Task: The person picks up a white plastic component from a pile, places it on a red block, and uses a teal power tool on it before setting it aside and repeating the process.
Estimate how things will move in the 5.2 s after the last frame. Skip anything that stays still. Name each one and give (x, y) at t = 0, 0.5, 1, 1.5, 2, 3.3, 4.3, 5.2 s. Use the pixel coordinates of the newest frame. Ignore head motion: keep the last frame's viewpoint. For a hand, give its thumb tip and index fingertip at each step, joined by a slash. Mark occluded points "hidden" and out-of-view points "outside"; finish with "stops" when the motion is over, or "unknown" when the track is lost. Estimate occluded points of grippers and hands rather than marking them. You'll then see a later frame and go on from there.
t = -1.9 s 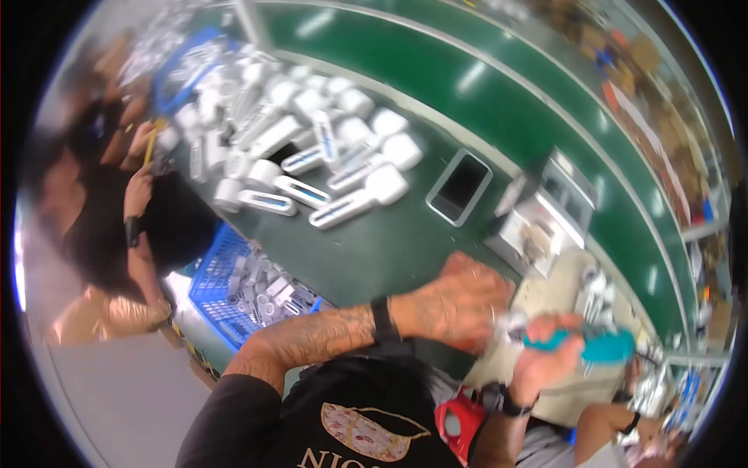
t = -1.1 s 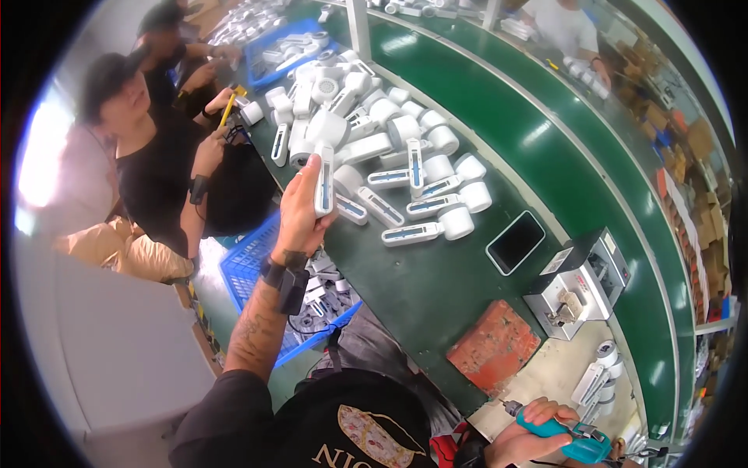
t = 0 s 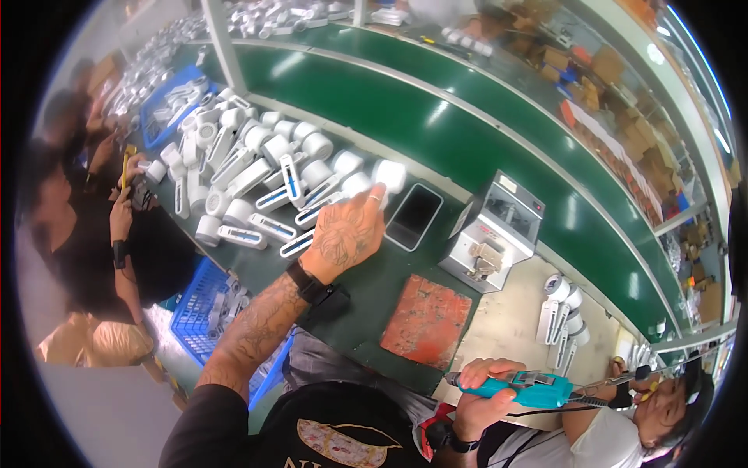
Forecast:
teal electric screwdriver: (520, 387) (531, 394) (532, 370) (542, 345) (560, 310) (551, 311) (544, 322) (547, 323)
left hand: (377, 217)/(381, 188) (386, 229)/(390, 204) (361, 278)/(369, 277) (373, 296)/(372, 279) (374, 296)/(372, 283) (366, 286)/(374, 283) (374, 294)/(372, 287) (373, 293)/(373, 288)
right hand: (515, 399)/(496, 367) (518, 403)/(503, 371) (520, 366)/(515, 343) (530, 332)/(530, 318) (553, 293)/(558, 284) (543, 296)/(549, 284) (535, 309)/(543, 293) (536, 313)/(547, 297)

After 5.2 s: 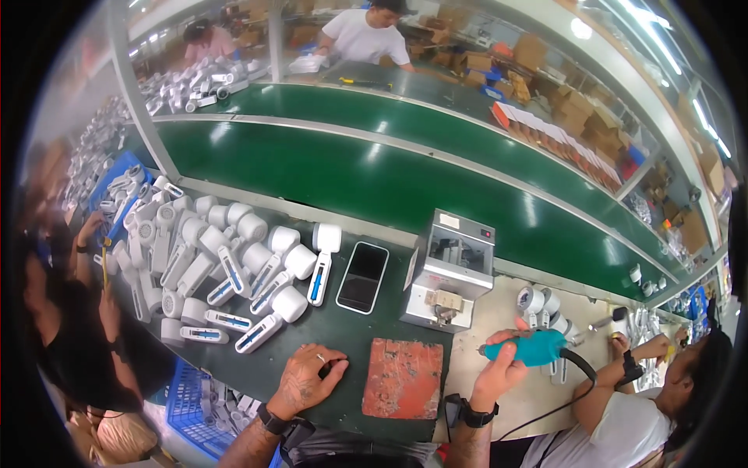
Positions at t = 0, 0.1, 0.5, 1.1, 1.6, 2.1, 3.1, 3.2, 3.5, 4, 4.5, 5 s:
teal electric screwdriver: (526, 347) (522, 348) (548, 404) (549, 417) (548, 396) (492, 287) (499, 330) (499, 328) (502, 291) (514, 356) (513, 356) (555, 358)
white handheld fan: (529, 308) (529, 308) (529, 308) (533, 327) (451, 377) (438, 363) (437, 364) (438, 364) (439, 363) (441, 363) (440, 362) (434, 373)
left hand: (343, 364)/(342, 360) (340, 363)/(339, 359) (499, 371)/(498, 360) (531, 342)/(519, 330) (436, 378)/(437, 363) (429, 378)/(436, 352) (430, 375)/(436, 351) (430, 375)/(435, 351) (429, 375)/(436, 351) (430, 371)/(440, 348) (426, 371)/(436, 348) (424, 381)/(432, 367)
right hand: (512, 343)/(520, 321) (509, 343)/(516, 322) (528, 403)/(535, 379) (534, 420)/(536, 391) (564, 404)/(523, 382) (470, 282)/(462, 278) (474, 332)/(464, 328) (474, 329)/(464, 325) (481, 285)/(469, 283) (493, 358)/(480, 335) (456, 365)/(458, 352) (545, 363)/(533, 345)

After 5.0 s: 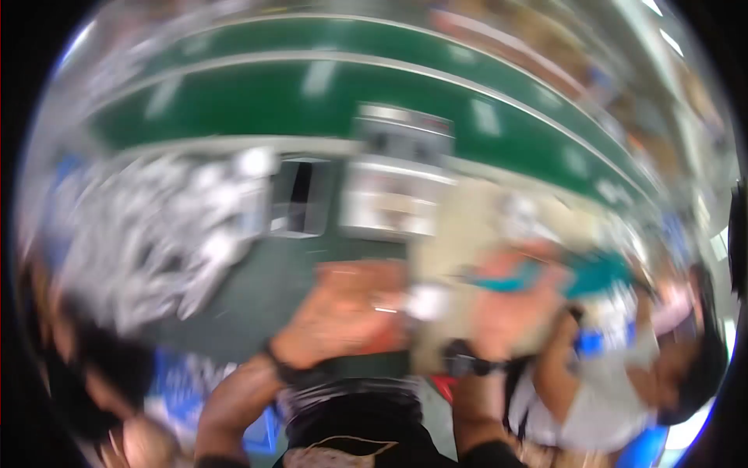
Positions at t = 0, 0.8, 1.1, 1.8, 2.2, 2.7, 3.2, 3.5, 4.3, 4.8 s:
teal electric screwdriver: (555, 276) (530, 255) (525, 259) (536, 249) (532, 251) (528, 247) (493, 252) (490, 252) (504, 252) (513, 251)
white handheld fan: (409, 302) (306, 279) (295, 278) (279, 258) (106, 263) (107, 195) hidden hidden hidden hidden
left hand: (399, 313)/(406, 294) (310, 313)/(298, 298) (306, 313)/(293, 295) (281, 303)/(270, 280) (117, 284)/(114, 270) (119, 207)/(106, 201) (75, 200)/(38, 208) unknown
right hand: (543, 282)/(527, 259) (507, 244)/(502, 227) (502, 255)/(497, 232) (526, 235)/(509, 224) (528, 236)/(506, 233) (522, 238)/(503, 226) (527, 236)/(509, 226) (527, 230)/(511, 225) (531, 237)/(506, 230) (530, 231)/(512, 227)

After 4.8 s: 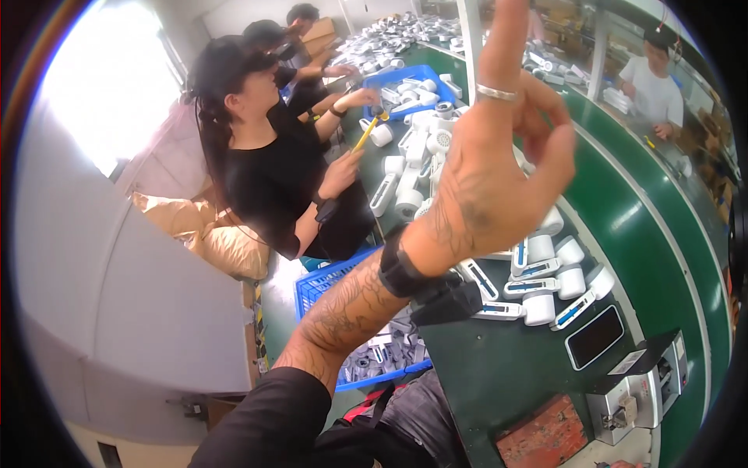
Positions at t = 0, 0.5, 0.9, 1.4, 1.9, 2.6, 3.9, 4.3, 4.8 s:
teal electric screwdriver: outside outside outside outside outside outside hidden hidden (662, 435)
white handheld fan: hidden hidden hidden hidden hidden hidden outside (588, 466) (596, 445)
left hand: (560, 144)/(500, 15) (630, 385)/(634, 386) (614, 401)/(616, 397) (607, 404)/(609, 401) (607, 407)/(608, 404) (596, 404)/(602, 404) outside (561, 456)/(573, 446) (562, 454)/(579, 436)

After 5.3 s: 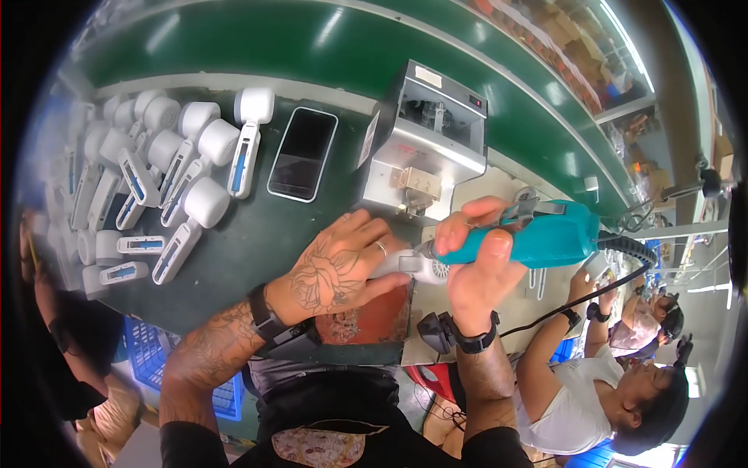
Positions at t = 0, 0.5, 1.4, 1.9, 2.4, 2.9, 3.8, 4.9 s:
teal electric screwdriver: (520, 238) (503, 227) (525, 268) (503, 274) (589, 278) (544, 248) (549, 273) (533, 312)
white handheld fan: (410, 264) (409, 263) (412, 260) (407, 267) (413, 299) hidden hidden hidden
white handheld fan: (539, 224) (539, 224) (539, 224) (539, 224) hidden hidden hidden (503, 277)
left hand: (399, 280)/(403, 248) (399, 279)/(399, 249) (394, 272)/(401, 247) (391, 276)/(398, 247) (375, 293)/(389, 270) (48, 225)/(46, 208) (200, 97)/(202, 89) (481, 275)/(484, 242)
right hand: (501, 240)/(472, 207) (474, 222)/(453, 212) (515, 276)/(480, 231) (462, 274)/(454, 259) (603, 270)/(587, 242) (551, 238)/(525, 235) (553, 284)/(539, 233) (535, 332)/(513, 282)

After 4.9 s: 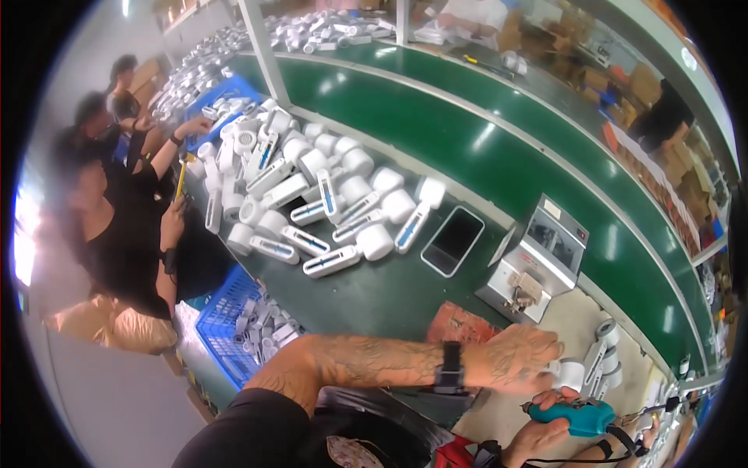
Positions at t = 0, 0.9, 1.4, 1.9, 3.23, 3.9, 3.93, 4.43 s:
teal electric screwdriver: (572, 415) (604, 376) (594, 283) (589, 332) (601, 330) (601, 317) (606, 321) (594, 284)
white handheld fan: (556, 372) (501, 357) (499, 346) (502, 341) (486, 351) (495, 354) (497, 356) (505, 340)
left hand: (542, 374)/(553, 348) (494, 372)/(500, 355) (486, 369)/(499, 344) (484, 362)/(498, 337) (493, 364)/(505, 335) (498, 366)/(512, 340) (499, 367)/(513, 342) (484, 359)/(500, 340)
right hand: (566, 429)/(565, 390) (610, 398)/(590, 345) (585, 285)/(568, 267) (579, 333)/(557, 304) (617, 328)/(590, 299) (612, 313)/(588, 286) (612, 315)/(593, 288) (581, 278)/(567, 266)

